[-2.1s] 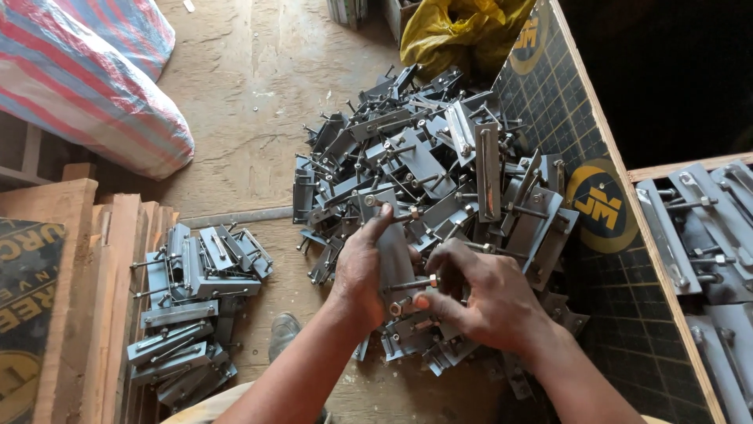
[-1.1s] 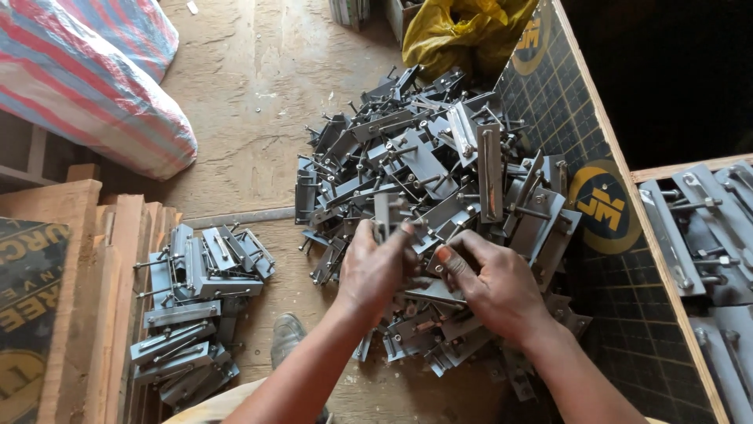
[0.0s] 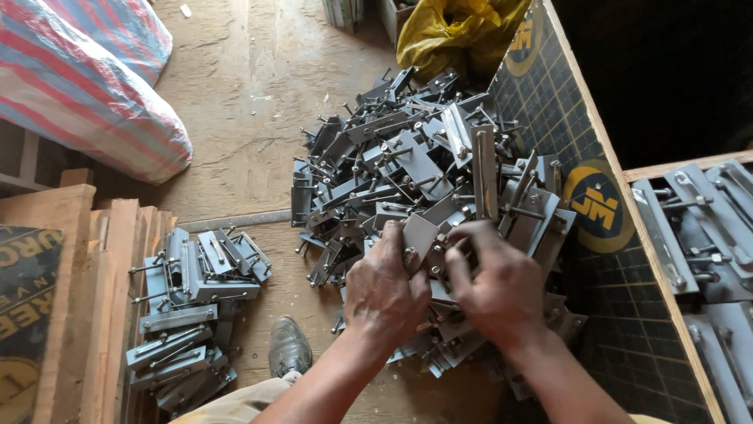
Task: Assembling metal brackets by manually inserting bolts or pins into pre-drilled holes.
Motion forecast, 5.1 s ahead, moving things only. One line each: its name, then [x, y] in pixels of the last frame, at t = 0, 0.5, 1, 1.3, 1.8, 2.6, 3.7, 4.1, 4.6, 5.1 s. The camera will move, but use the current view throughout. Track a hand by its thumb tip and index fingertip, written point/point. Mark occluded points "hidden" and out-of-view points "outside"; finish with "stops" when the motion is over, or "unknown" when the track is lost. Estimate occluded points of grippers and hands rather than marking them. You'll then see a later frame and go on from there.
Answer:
grey metal bracket with bolts: [418, 243] [418, 241] [366, 224] [364, 225] [366, 223] [367, 236] [366, 235] [357, 234] [360, 235] [363, 228]
left hand: [411, 263]/[403, 246] [418, 251]/[405, 241] [386, 212]/[373, 219] [383, 211]/[369, 228] [387, 210]/[369, 224] [383, 222]/[367, 236] [379, 219]/[364, 237] [373, 215]/[362, 228] [380, 215]/[331, 214] [374, 212]/[371, 216]
right hand: [454, 249]/[456, 236] [432, 267]/[440, 252] [418, 310]/[421, 314] [414, 321]/[414, 320] [405, 314]/[410, 284] [403, 286]/[422, 326] [395, 297]/[410, 300] [398, 291]/[401, 305] [410, 278]/[410, 321] [424, 256]/[435, 253]

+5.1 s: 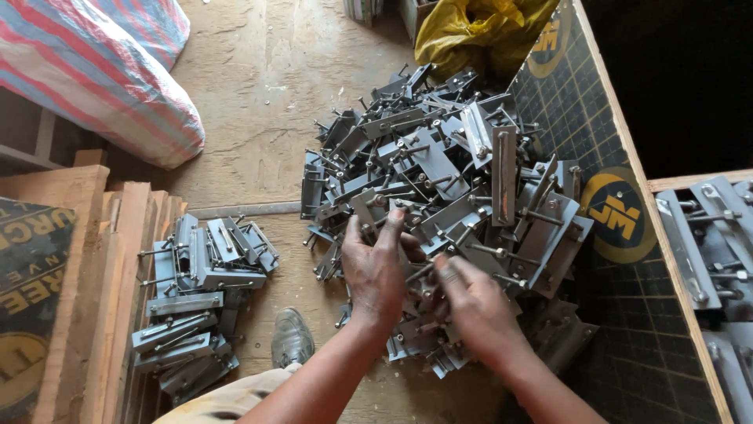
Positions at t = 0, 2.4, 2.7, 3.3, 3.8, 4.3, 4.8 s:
grey metal bracket with bolts: [372, 224] [242, 334] stops
grey metal bracket with bolts: [482, 258] hidden hidden [483, 258] [431, 264] [402, 248] [402, 248]
left hand: [392, 208]/[386, 212] [422, 354]/[394, 322] [399, 297]/[383, 288] [446, 288]/[422, 286] [454, 236]/[437, 237] [411, 226]/[409, 225] [416, 231]/[413, 220]
right hand: [440, 255]/[449, 253] [273, 328]/[274, 324] [363, 315]/[362, 308] [482, 272]/[493, 272] [434, 289]/[431, 261] [429, 268]/[440, 262] [426, 279]/[436, 279]

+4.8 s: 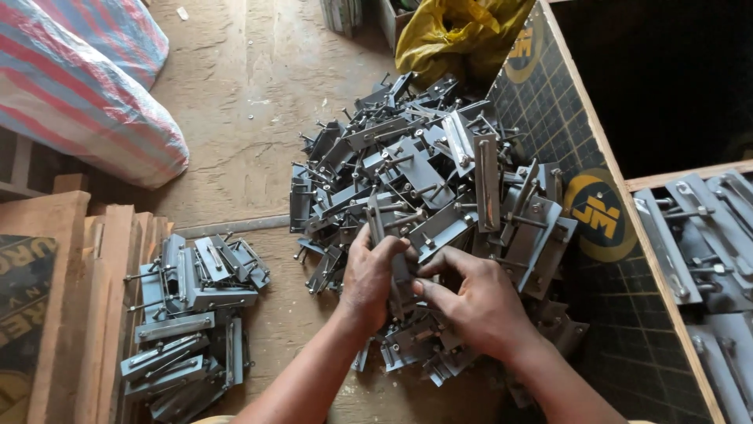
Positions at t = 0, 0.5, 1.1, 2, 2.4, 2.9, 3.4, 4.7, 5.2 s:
grey metal bracket with bolts: [389, 257] [393, 262] [397, 242] [405, 249] [404, 248] [404, 246] [400, 244] [413, 249] [393, 242]
left hand: [403, 239]/[400, 228] [398, 231]/[378, 223] [421, 237]/[405, 237] [428, 247]/[405, 240] [429, 246]/[405, 245] [428, 246]/[406, 243] [423, 243]/[403, 241] [434, 249]/[414, 243] [414, 237]/[398, 242]
right hand: [415, 286]/[425, 286] [419, 290]/[428, 288] [438, 257]/[446, 241] [443, 239]/[439, 283] [443, 242]/[438, 277] [435, 243]/[433, 279] [449, 236]/[439, 261] [447, 238]/[437, 282] [430, 269]/[429, 282]

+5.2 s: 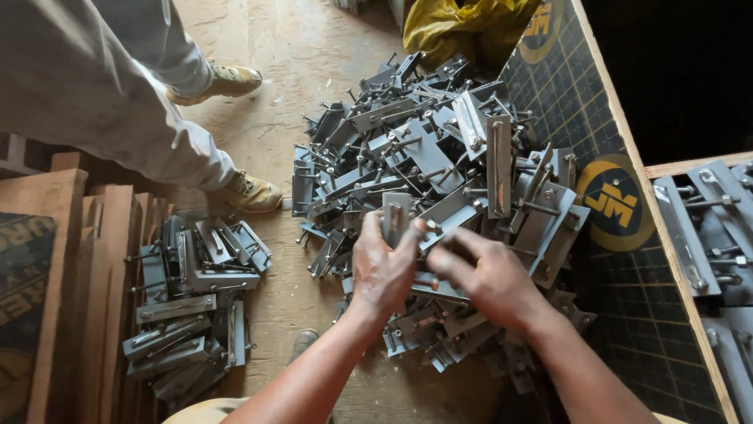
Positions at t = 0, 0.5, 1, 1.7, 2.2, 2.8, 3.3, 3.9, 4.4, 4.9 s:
grey metal bracket with bolts: [397, 226] [379, 238] [378, 238] [377, 237] [378, 240] [382, 247] [377, 245] [381, 245] stops
left hand: [418, 221]/[401, 226] [404, 211]/[391, 224] [403, 213]/[389, 228] [404, 212]/[389, 224] [399, 211]/[389, 224] [403, 211]/[392, 227] [398, 208]/[390, 225] stops
right hand: [435, 255]/[433, 267] [422, 266]/[430, 278] [424, 270]/[433, 283] [417, 269]/[434, 286] [417, 263]/[432, 291] [413, 263]/[440, 292] [409, 271]/[425, 277] [416, 284]/[419, 272] [414, 274]/[431, 281] [414, 270]/[428, 274]

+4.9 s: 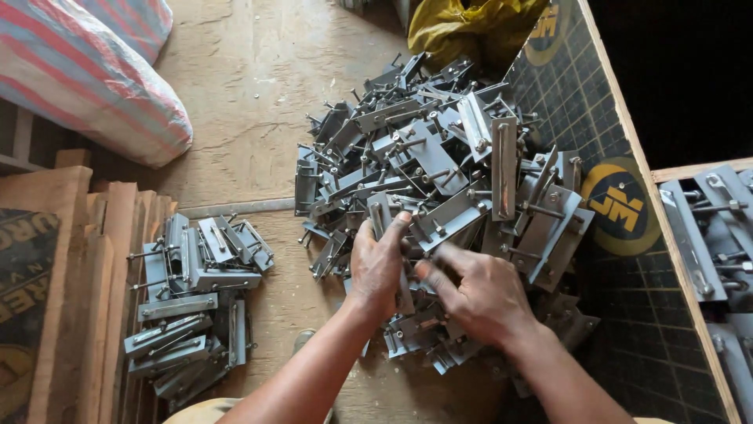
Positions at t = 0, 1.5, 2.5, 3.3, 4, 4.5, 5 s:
grey metal bracket with bolts: [389, 250] [386, 254] [414, 261] [423, 267] stops
left hand: [402, 212]/[403, 222] [395, 221]/[393, 230] [413, 219]/[422, 231] [425, 216]/[436, 255] [438, 222]/[445, 262] stops
right hand: [419, 271]/[432, 275] [422, 292]/[431, 278] [440, 242]/[442, 243] [442, 243]/[447, 239] [445, 241]/[453, 243] [443, 245]/[453, 242] [445, 242]/[450, 250]

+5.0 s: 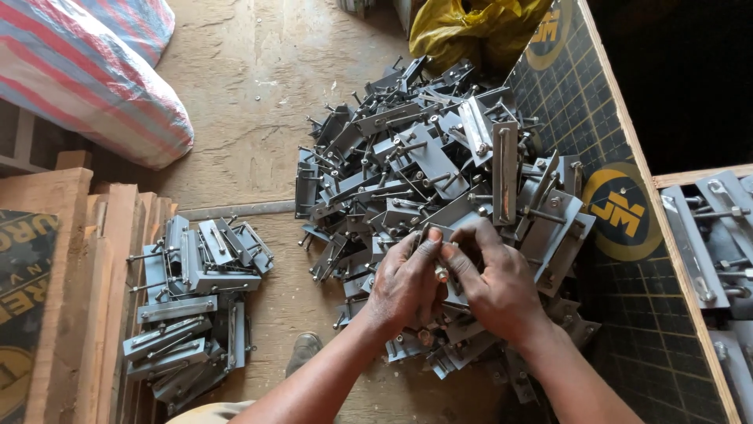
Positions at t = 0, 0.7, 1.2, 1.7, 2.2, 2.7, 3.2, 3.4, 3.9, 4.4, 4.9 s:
grey metal bracket with bolts: [428, 271] [428, 271] [429, 269] [432, 268] [389, 260] [393, 264] [393, 266] [393, 266] [390, 263] stops
left hand: [442, 229]/[450, 265] [442, 230]/[449, 262] [439, 231]/[448, 262] [444, 232]/[450, 262] [356, 202]/[381, 222] [363, 209]/[386, 227] [362, 210]/[388, 229] [361, 209]/[389, 227] [358, 208]/[387, 224] [362, 208]/[389, 223] [355, 207]/[384, 221]
right hand: [446, 246]/[451, 253] [453, 231]/[449, 271] [446, 236]/[449, 261] [457, 230]/[448, 271] [412, 298]/[415, 290] [416, 293]/[416, 285] [415, 288]/[429, 300] [414, 297]/[421, 293] [417, 300]/[416, 284] [415, 287]/[430, 296] [415, 303]/[416, 291]

